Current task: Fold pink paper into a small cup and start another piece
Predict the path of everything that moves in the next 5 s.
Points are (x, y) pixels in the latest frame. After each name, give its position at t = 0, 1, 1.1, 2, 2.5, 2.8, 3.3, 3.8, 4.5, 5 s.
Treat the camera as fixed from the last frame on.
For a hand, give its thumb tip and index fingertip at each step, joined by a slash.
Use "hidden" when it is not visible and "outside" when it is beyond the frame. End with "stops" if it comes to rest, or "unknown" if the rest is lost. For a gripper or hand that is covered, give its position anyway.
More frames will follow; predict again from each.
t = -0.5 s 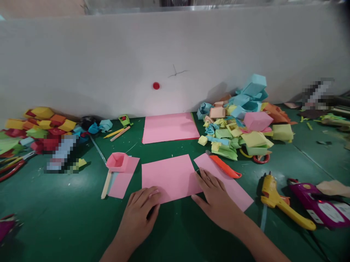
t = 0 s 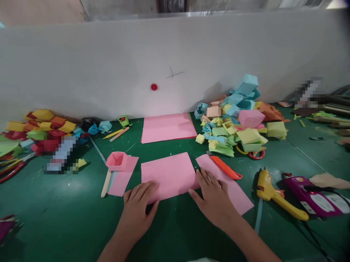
pink paper sheet: (168, 177) (170, 181) (168, 180) (179, 181) (176, 186) (178, 191) (189, 197) (186, 197) (182, 196) (183, 196)
orange utility knife: (224, 167) (212, 180) (212, 179) (223, 170) (230, 164) (229, 164) (218, 177) (194, 183) (180, 182) (179, 183)
long pink paper strip: (230, 186) (218, 196) (218, 195) (221, 176) stops
left hand: (154, 199)/(158, 184) (143, 196)/(148, 190) (144, 195)/(145, 185) (149, 193)/(137, 173) (152, 199)/(147, 185) (155, 210)/(156, 214) (172, 206)/(175, 172) (164, 196)/(165, 169) (164, 200)/(164, 170) (163, 200)/(166, 173)
right hand: (192, 188)/(196, 171) (222, 185)/(208, 171) (223, 187)/(208, 175) unknown

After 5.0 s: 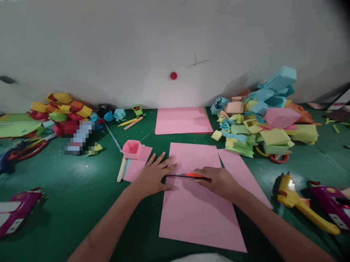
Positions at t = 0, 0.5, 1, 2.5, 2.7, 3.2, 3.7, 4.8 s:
orange utility knife: (191, 176) (191, 176) (195, 176) (202, 177) (203, 177) (206, 178) (209, 178) (215, 179)
right hand: (196, 178)/(190, 173) (198, 179)/(192, 173) (201, 179)/(194, 173) (209, 181)/(202, 173) (210, 180)/(204, 174) (213, 181)/(206, 174) (215, 181)/(208, 174) (223, 182)/(216, 176)

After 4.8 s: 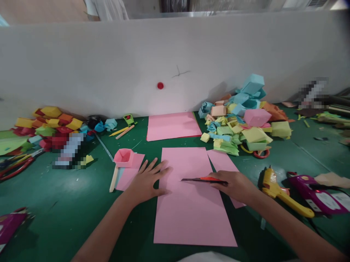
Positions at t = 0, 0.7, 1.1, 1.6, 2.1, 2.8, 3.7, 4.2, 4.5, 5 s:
orange utility knife: (206, 180) (210, 179) (213, 179) (216, 180) (219, 179) (223, 179) (230, 180) (235, 180) (237, 179) (241, 178)
right hand: (213, 182)/(207, 177) (216, 182)/(210, 177) (219, 183)/(212, 176) (221, 183)/(215, 176) (224, 182)/(219, 175) (229, 182)/(223, 177) (239, 182)/(230, 176) (244, 182)/(234, 176) (244, 182)/(235, 175) (248, 180)/(239, 175)

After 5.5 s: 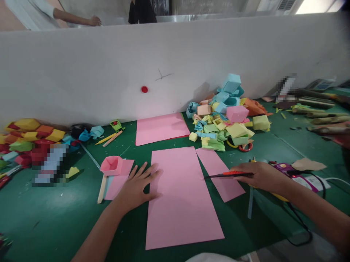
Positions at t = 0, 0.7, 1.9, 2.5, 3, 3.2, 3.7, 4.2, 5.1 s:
pink paper sheet: hidden hidden hidden hidden (178, 186) (178, 165) (175, 160) (170, 164) (160, 160)
orange utility knife: (230, 174) (233, 179) (238, 172) (226, 165) (194, 185) (181, 203) (181, 207) (182, 206) (178, 203)
right hand: (237, 176)/(230, 170) (239, 182)/(232, 176) (242, 176)/(237, 170) (231, 173)/(223, 166) (201, 190)/(191, 180) (194, 203)/(180, 197) (194, 206)/(180, 199) (192, 204)/(179, 197) (190, 199)/(178, 195)

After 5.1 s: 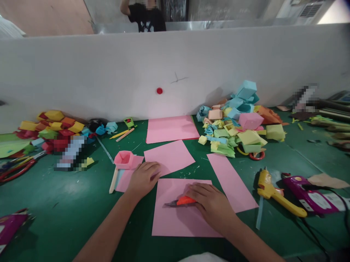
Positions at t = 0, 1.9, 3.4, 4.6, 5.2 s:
pink paper sheet: (169, 158) (169, 158) (165, 159) (166, 169) (167, 170)
orange utility knife: (185, 202) (236, 173) (228, 174) (230, 173) (234, 173)
pink paper half-sheet: (186, 210) (225, 185) (226, 183) stops
left hand: (159, 172)/(161, 167) (157, 172)/(162, 168) (157, 173)/(162, 170) (163, 178)/(168, 176) (163, 178)/(169, 177)
right hand: (197, 199)/(185, 194) (237, 179)/(238, 166) (230, 188)/(221, 178) (234, 179)/(230, 167) (235, 179)/(233, 169)

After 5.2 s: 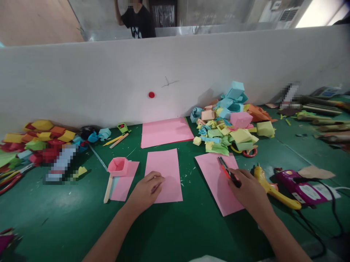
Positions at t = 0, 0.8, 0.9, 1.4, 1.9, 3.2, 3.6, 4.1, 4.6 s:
pink paper sheet: (164, 175) (173, 195) (172, 195) (171, 196) (171, 186) (167, 178) (167, 177) (165, 175) (165, 174)
left hand: (160, 183)/(166, 182) (161, 185)/(164, 182) (158, 183)/(159, 172) (156, 181)/(157, 171) (148, 188)/(163, 180) (164, 187)/(164, 178) (166, 190)/(170, 189) (169, 192)/(178, 182) (169, 191)/(178, 181)
right hand: (231, 178)/(228, 169) (189, 184)/(182, 172) (186, 184)/(180, 172) (185, 183)/(180, 172) (188, 177)/(182, 168) (187, 182)/(179, 169) (190, 179)/(178, 172) (184, 190)/(178, 178) (182, 198)/(178, 181)

